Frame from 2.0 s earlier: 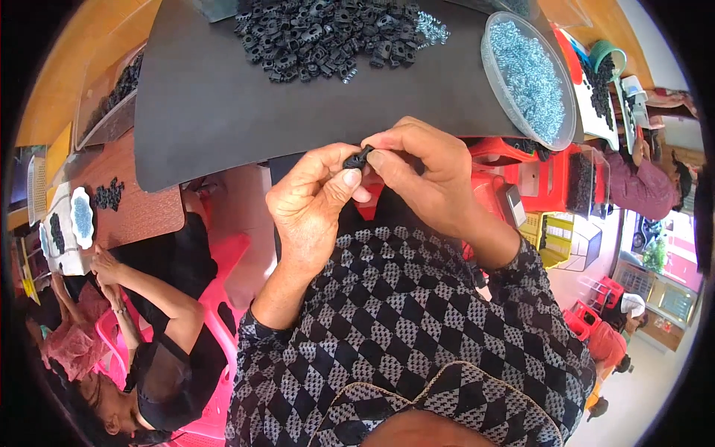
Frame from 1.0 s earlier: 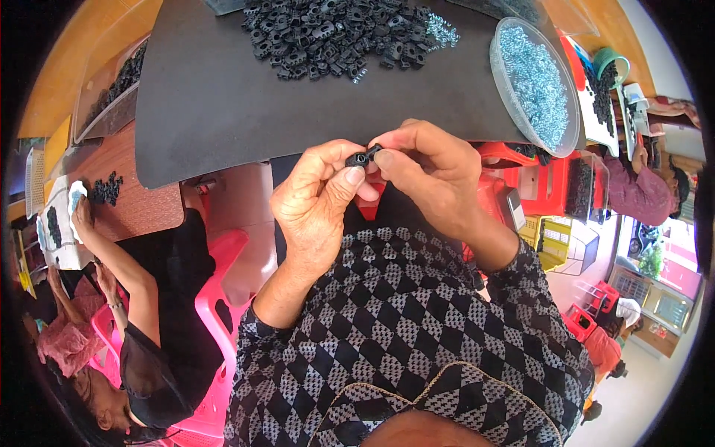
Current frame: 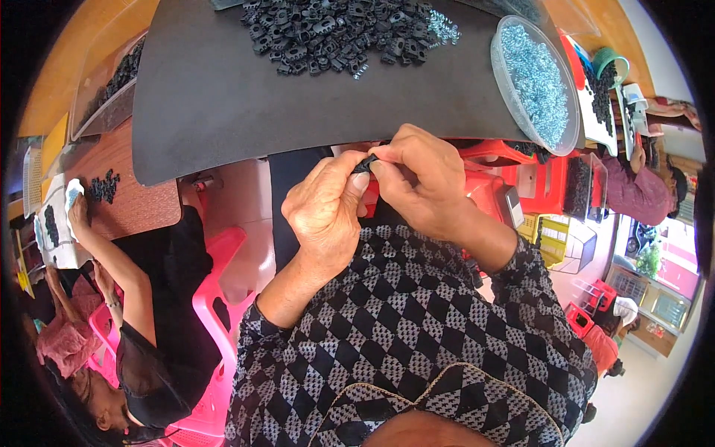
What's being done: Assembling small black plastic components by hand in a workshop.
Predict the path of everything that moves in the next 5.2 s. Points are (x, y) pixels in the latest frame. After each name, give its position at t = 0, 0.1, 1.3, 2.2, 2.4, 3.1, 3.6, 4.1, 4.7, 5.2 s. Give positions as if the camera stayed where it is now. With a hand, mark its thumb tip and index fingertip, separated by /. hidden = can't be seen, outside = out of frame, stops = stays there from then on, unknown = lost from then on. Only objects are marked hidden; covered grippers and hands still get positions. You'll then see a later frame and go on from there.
black plastic cord lock: (364, 164) (362, 164) (358, 163) (361, 154) (361, 155) (364, 164) (455, 51) hidden hidden hidden
left hand: (365, 171)/(362, 154) (364, 173)/(361, 156) (358, 169)/(361, 157) (352, 153)/(359, 142) (348, 154)/(360, 151) (355, 162)/(360, 154) (339, 122)/(339, 99) (351, 77)/(364, 54) (383, 67)/(382, 68) (352, 85)/(346, 69)
right hand: (377, 160)/(381, 154) (376, 162)/(383, 154) (368, 183)/(370, 150) (366, 166)/(368, 130) (366, 171)/(366, 132) (362, 180)/(372, 152) (455, 69)/(461, 26) outside outside (439, 65)/(436, 53)

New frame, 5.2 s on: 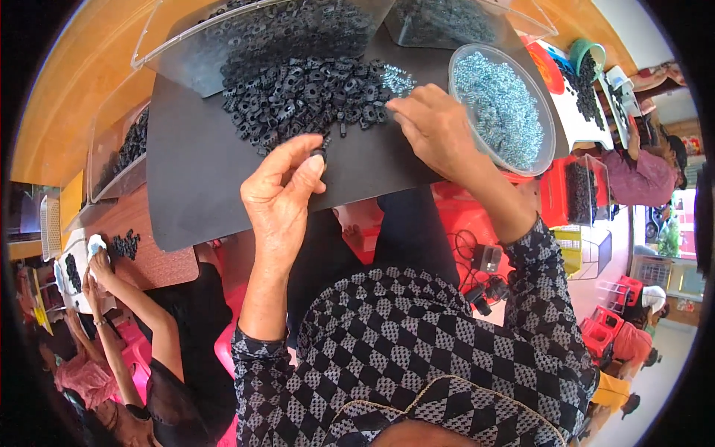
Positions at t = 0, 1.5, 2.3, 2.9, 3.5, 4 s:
black plastic cord lock housing: (318, 154) (324, 175) (333, 190) (328, 207) (330, 197) (320, 188)
small metal spring: hidden (342, 166) (338, 187) hidden hidden hidden
left hand: (320, 156)/(314, 142) (321, 173)/(317, 157) (342, 197)/(333, 178) (335, 210)/(321, 199) (335, 205)/(331, 189) (320, 196)/(315, 177)
right hand: (401, 116)/(395, 106) (363, 165)/(355, 156) (360, 182)/(349, 176) (347, 220)/(336, 198) (352, 196)/(351, 190) (356, 130)/(361, 119)

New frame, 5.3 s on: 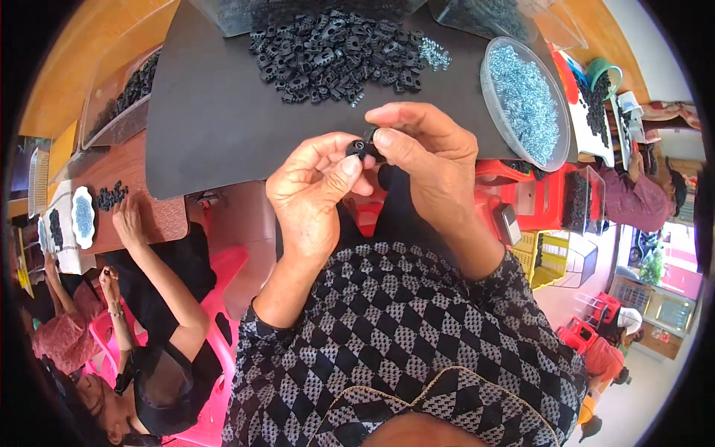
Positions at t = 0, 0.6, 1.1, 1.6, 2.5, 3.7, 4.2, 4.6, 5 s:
black plastic cord lock housing: (356, 149) (356, 154) (354, 160) (356, 165) (359, 174) (354, 182) (353, 178) (363, 178) (361, 182)
black plastic plunger: (372, 136) (370, 146) (367, 154) (372, 156) (372, 166) hidden hidden hidden hidden
right hand: (383, 137)/(375, 118) (380, 147)/(377, 133) (379, 156)/(376, 143) (377, 162)/(371, 147) (380, 170)/(377, 160) (370, 192)/(377, 186) (367, 201)/(374, 181) (364, 194)/(377, 176) (365, 195)/(379, 181)

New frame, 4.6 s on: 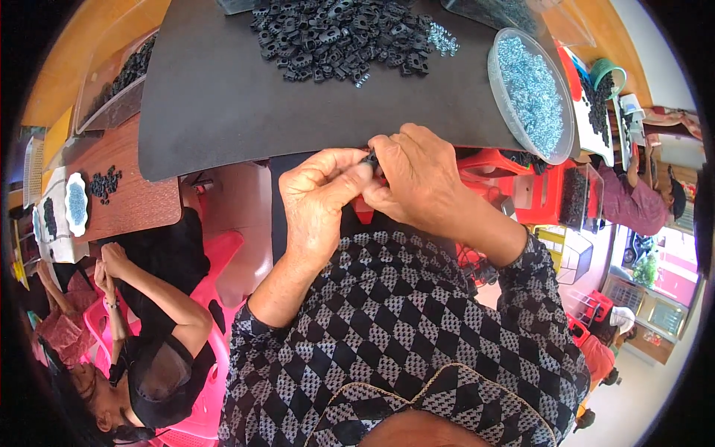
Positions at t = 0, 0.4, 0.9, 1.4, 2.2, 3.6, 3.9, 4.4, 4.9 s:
black plastic cord lock housing: (370, 161) (367, 166) (367, 167) (372, 165) outside hidden hidden hidden hidden
black plastic cord lock housing: hidden hidden hidden hidden hidden (421, 80) (395, 94) (378, 110) (366, 128)
left hand: (362, 164)/(366, 155) (355, 165)/(365, 159) (358, 164)/(366, 165) (365, 160)/(372, 161) (327, 103)/(339, 81) (344, 117)/(347, 92) (367, 114)/(358, 91) (381, 119)/(373, 99) (364, 127)/(362, 116)
right hand: (369, 178)/(384, 159) (370, 179)/(387, 165) (369, 181)/(379, 158) (368, 182)/(375, 149) outside (423, 91)/(432, 79) (406, 106)/(412, 88) (385, 131)/(396, 107) (385, 136)/(386, 118)

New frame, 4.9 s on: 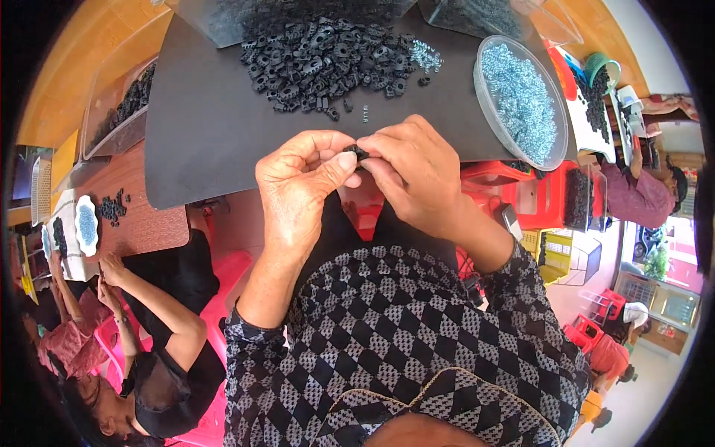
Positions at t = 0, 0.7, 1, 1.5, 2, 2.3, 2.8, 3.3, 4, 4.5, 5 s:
black plastic cord lock housing: (354, 153) (340, 154) (345, 155) (353, 157) (340, 155) (347, 155) (358, 154) (358, 157) (353, 170) (357, 180) (357, 185)
small metal spring: (365, 113) (362, 129) (361, 137) (358, 149) hidden hidden hidden hidden hidden hidden hidden
black plastic plunger: (423, 82) (423, 82) (423, 82) (423, 82) (423, 82) (419, 85) (405, 124) (368, 146) (357, 161) (364, 173) (366, 179)
left hand: (352, 152)/(350, 141) (338, 160)/(334, 141) (344, 163)/(341, 145) (352, 164)/(351, 146) (340, 162)/(335, 145) unknown
right hand: (373, 159)/(371, 143) (379, 114)/(382, 107) (382, 128)/(382, 114) (375, 152)/(371, 136) (417, 123)/(413, 106) (427, 88)/(426, 78) (414, 121)/(410, 117) (381, 142)/(372, 133) (364, 164)/(368, 150) (374, 172)/(372, 160) (378, 181)/(375, 168)

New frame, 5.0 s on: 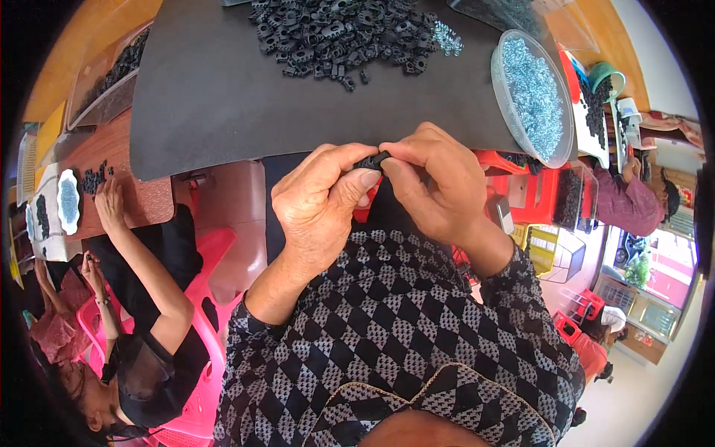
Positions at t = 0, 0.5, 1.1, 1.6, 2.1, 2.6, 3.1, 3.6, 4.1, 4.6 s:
black plastic cord lock housing: (368, 163) (369, 167) (375, 174) (368, 172) (369, 168) (359, 156) (366, 160) (359, 158) (375, 153) (539, 5)
black plastic plunger: (382, 156) (381, 164) (391, 169) (381, 167) (381, 163) hidden hidden hidden hidden hidden
left hand: (376, 170)/(370, 149) (377, 173)/(367, 155) (381, 182)/(378, 163) (367, 179)/(366, 163) (367, 178)/(365, 161) (361, 164)/(359, 150) (366, 163)/(362, 148) (347, 154)/(355, 149) (362, 154)/(361, 147) (320, 106)/(330, 86)
right hand: (390, 161)/(391, 146) (386, 166)/(388, 152) (401, 173)/(403, 161) (388, 174)/(389, 159) (386, 172)/(386, 157) (373, 181)/(374, 139) (372, 171)/(377, 140) (362, 165)/(370, 137) (375, 162)/(384, 131) (532, 15)/outside

